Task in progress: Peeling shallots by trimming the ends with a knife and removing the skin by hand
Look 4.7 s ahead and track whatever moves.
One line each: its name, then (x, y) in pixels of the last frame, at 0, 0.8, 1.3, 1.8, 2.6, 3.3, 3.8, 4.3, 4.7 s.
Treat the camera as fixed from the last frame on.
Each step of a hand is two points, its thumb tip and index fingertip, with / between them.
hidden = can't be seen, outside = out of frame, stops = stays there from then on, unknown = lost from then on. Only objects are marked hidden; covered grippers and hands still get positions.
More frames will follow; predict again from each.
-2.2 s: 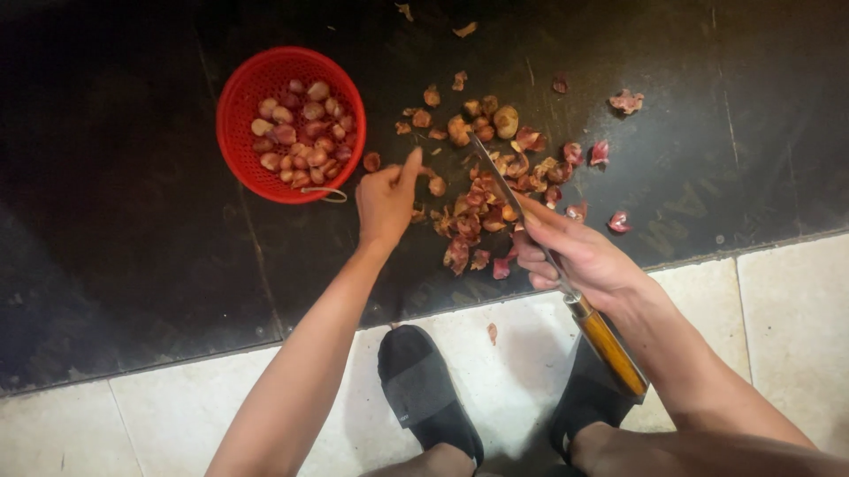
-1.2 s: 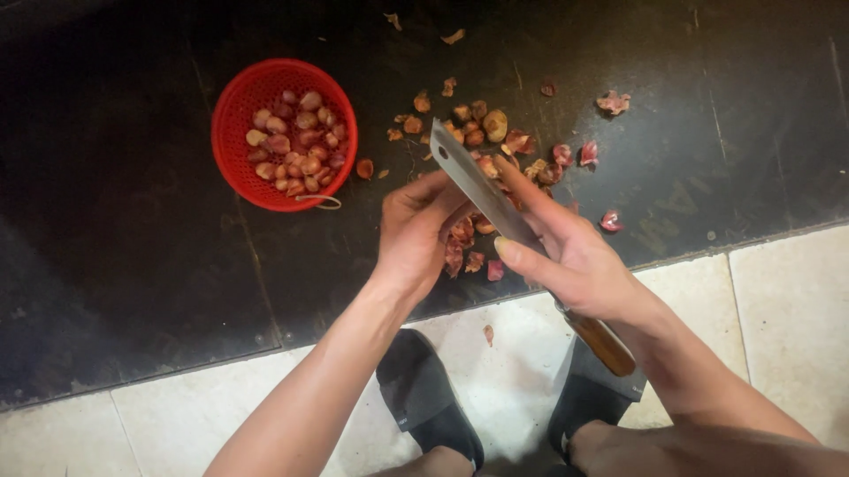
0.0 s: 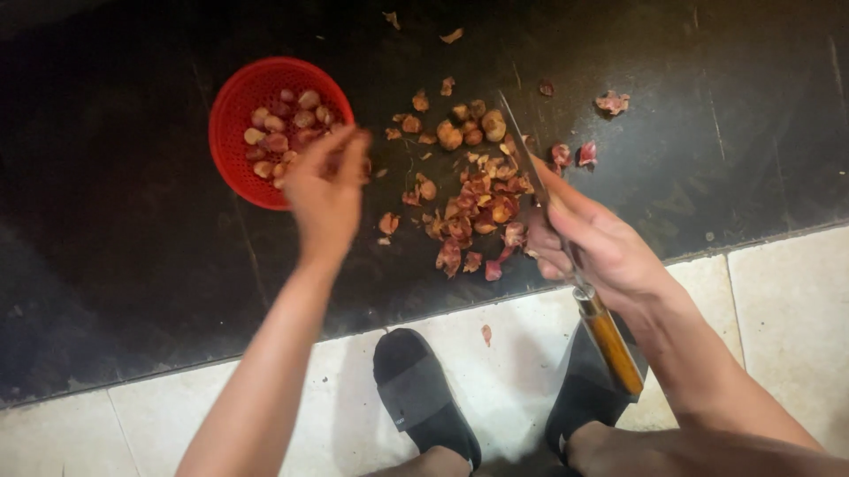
wooden-handled knife: (566, 246) (546, 263) (525, 251) (531, 248) (565, 242) (558, 246) (555, 248) (576, 240) (568, 255)
small shallot: (389, 223) (429, 193) hidden hidden (478, 172) (489, 183) (495, 181) (360, 169) (290, 163)
left hand: (361, 141)/(357, 127) (430, 197)/(427, 179) (474, 196)/(467, 167) (483, 195)/(476, 175) (482, 191)/(481, 155) (482, 200)/(489, 166) (490, 196)/(487, 152) (422, 165)/(424, 148) (306, 132)/(309, 142)
right hand: (547, 210)/(518, 154) (513, 211)/(501, 177) (495, 243)/(489, 173) (507, 248)/(502, 177) (555, 224)/(513, 155) (556, 229)/(502, 203) (556, 230)/(497, 186) (555, 204)/(523, 156) (542, 208)/(525, 169)

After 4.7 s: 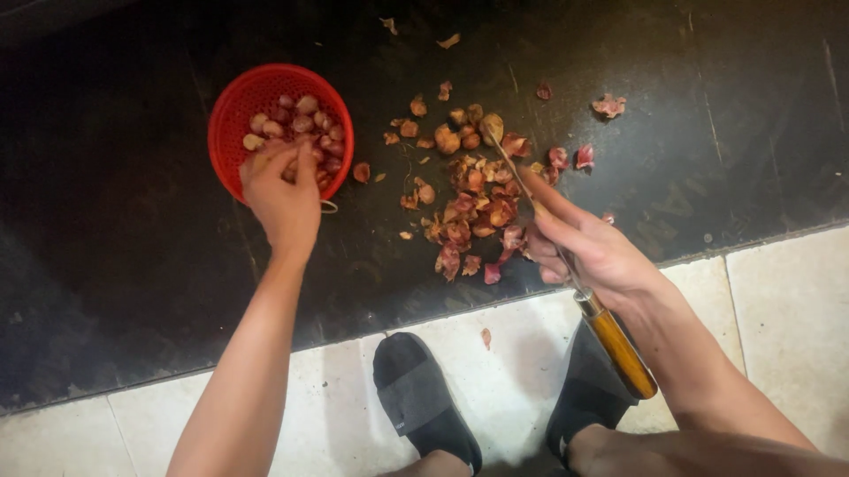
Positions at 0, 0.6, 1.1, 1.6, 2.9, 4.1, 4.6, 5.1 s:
wooden-handled knife: (566, 261) (567, 259) (545, 253) (547, 256) (522, 244) (572, 243) (552, 249) (556, 246)
orange-brown shallot: (447, 139) (450, 138) (477, 183) (485, 197) hidden (467, 177) (483, 191) (464, 207)
left hand: (305, 140)/(308, 150) (467, 144)/(441, 128) (471, 188)/(474, 160) (492, 201)/(484, 177) (462, 202)/(462, 190) (460, 191)/(467, 154) (479, 204)/(483, 165) (439, 181)/(464, 159)
right hand: (540, 214)/(523, 175) (543, 208)/(527, 171) (530, 211)/(495, 171) (535, 214)/(496, 184) (500, 254)/(490, 179) (563, 205)/(524, 160) (549, 232)/(493, 191) (551, 220)/(509, 168)

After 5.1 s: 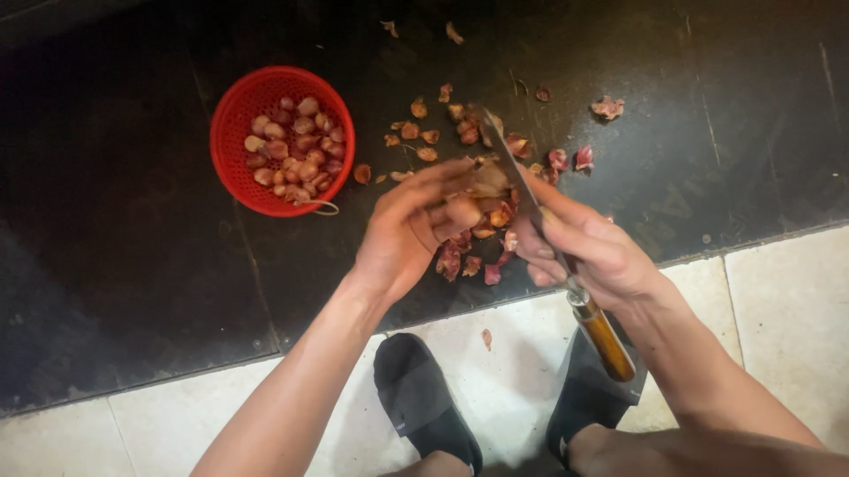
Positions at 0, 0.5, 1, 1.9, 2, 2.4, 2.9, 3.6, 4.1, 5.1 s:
wooden-handled knife: (554, 249) (563, 270) (564, 265) (537, 263) (543, 257) (552, 257) (570, 257) (547, 262) (554, 260) (554, 255)
orange-brown shallot: (463, 211) (296, 166) (289, 177) stops
small dry shallot piece: (456, 111) (456, 111) (455, 113) (474, 193) (471, 201) (453, 186) hidden hidden hidden hidden
reddish-brown shallot: (467, 133) (467, 133) (467, 133) (467, 133) (467, 133) (467, 133) (470, 131) (492, 198) (500, 199) (488, 196)
left hand: (438, 184)/(463, 162) (311, 154)/(312, 139) (455, 116)/(447, 96) (475, 202)/(474, 186) (472, 210)/(472, 189) (453, 193)/(456, 182) (467, 142)/(466, 125) (502, 211)/(488, 190) (506, 213)/(492, 189) (486, 199)/(483, 178)
right hand: (549, 224)/(508, 172) (529, 214)/(520, 180) (537, 207)/(529, 172) (510, 223)/(494, 178) (525, 215)/(489, 184) (530, 209)/(505, 202) (551, 202)/(530, 176) (535, 221)/(509, 187) (544, 216)/(508, 199) (516, 232)/(534, 164)

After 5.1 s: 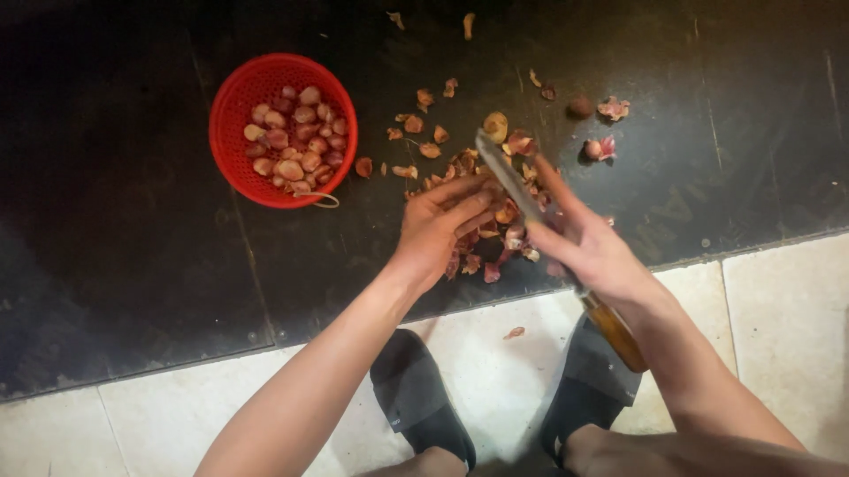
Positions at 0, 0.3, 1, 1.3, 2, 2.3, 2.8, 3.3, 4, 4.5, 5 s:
wooden-handled knife: (557, 254) (541, 252) (540, 249) (543, 247) (578, 253) (570, 259) (567, 254) (567, 253) (585, 266) (590, 268) (563, 248)
reddish-brown shallot: (494, 193) hidden hidden hidden (515, 173) (518, 178) (512, 183) (511, 181) hidden hidden hidden
left hand: (490, 197)/(488, 175) (489, 193)/(489, 173) (501, 199)/(494, 183) (502, 198)/(494, 191) (502, 175)/(507, 144) (515, 195)/(509, 165) (504, 195)/(504, 170) (504, 196)/(496, 168) (454, 163)/(459, 159) (506, 173)/(501, 150) (511, 182)/(511, 160)
right hand: (520, 231)/(539, 162) (513, 241)/(517, 163) (511, 249)/(513, 180) (515, 251)/(517, 179) (581, 226)/(523, 185) (566, 227)/(527, 173) (569, 238)/(517, 179) (568, 231)/(513, 188) (565, 199)/(559, 172) (567, 201)/(567, 172) (540, 233)/(536, 163)

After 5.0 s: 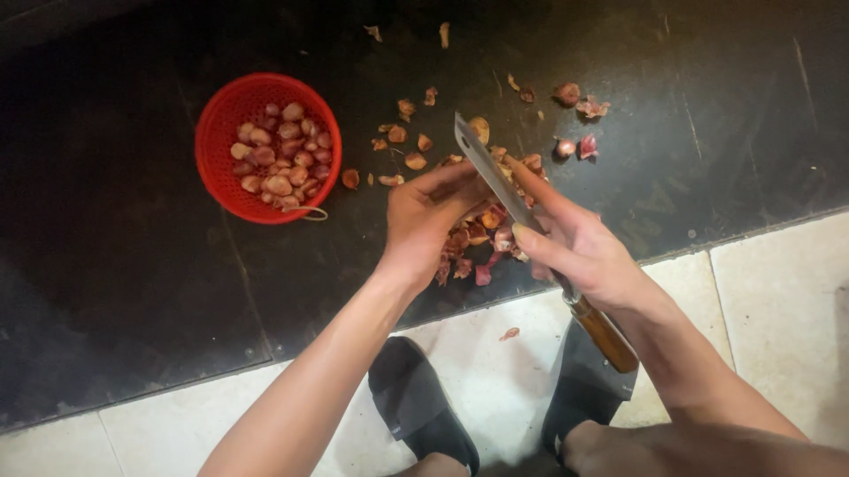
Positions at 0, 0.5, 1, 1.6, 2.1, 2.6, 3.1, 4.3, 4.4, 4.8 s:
wooden-handled knife: (541, 248) (533, 242) (547, 246) (561, 247) (547, 254) (554, 248) (561, 238) (574, 255) (571, 249) (553, 245)
pale orange shallot: (483, 173) (484, 178) (485, 184) (470, 166) (481, 182) (487, 191) (481, 184) hidden hidden hidden
large yellowish shallot: (479, 131) (479, 131) (479, 131) (479, 131) (479, 131) (479, 131) (479, 131) (481, 139) (486, 134) (472, 168)
left hand: (486, 186)/(486, 164) (483, 192)/(485, 184) (483, 200)/(490, 178) (473, 186)/(479, 160) (478, 197)/(482, 169) (483, 206)/(486, 167) (483, 193)/(486, 144) (477, 150)/(477, 120) (486, 153)/(480, 122) (460, 166)/(466, 152)
right hand: (517, 234)/(511, 165) (516, 248)/(515, 176) (540, 253)/(521, 177) (548, 228)/(505, 168) (538, 238)/(498, 163) (568, 225)/(509, 214) (570, 213)/(518, 181) (547, 195)/(546, 163) (553, 194)/(542, 158) (536, 199)/(515, 156)

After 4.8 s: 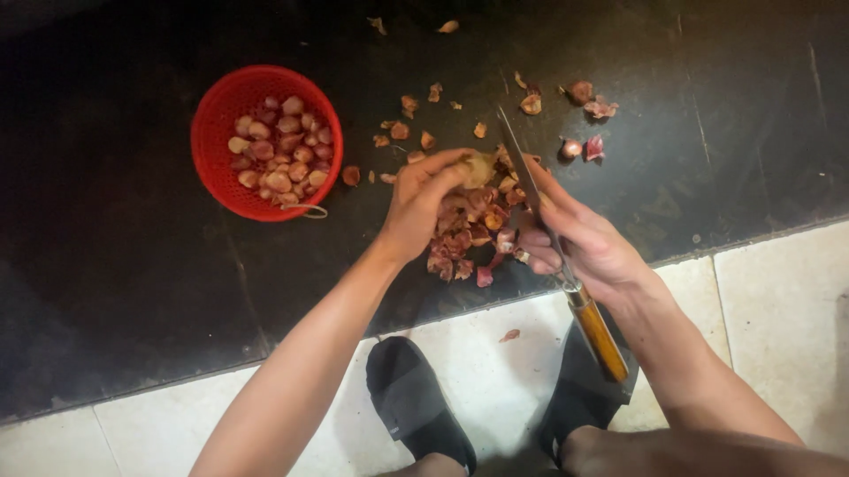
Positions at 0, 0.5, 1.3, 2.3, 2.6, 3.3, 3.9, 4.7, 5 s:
wooden-handled knife: (558, 252) (553, 260) (577, 255) (577, 255) (577, 255) (575, 275) (539, 281) (543, 276) (540, 265)
large yellowish shallot: (476, 170) (456, 176) (499, 214) (475, 202) (470, 191) (467, 193) (500, 201) (504, 199) (507, 194)
left hand: (464, 167)/(471, 153) (451, 174)/(455, 160) (491, 215)/(492, 190) (480, 205)/(477, 181) (467, 200)/(470, 171) (468, 202)/(469, 176) (492, 218)/(488, 191) (488, 211)/(496, 198) (485, 213)/(490, 199)
right hand: (542, 205)/(522, 160) (524, 203)/(529, 165) (502, 221)/(510, 195) (579, 171)/(582, 161) (584, 206)/(609, 174) (556, 220)/(563, 184) (511, 263)/(508, 189) (526, 275)/(517, 195) (526, 273)/(523, 199)

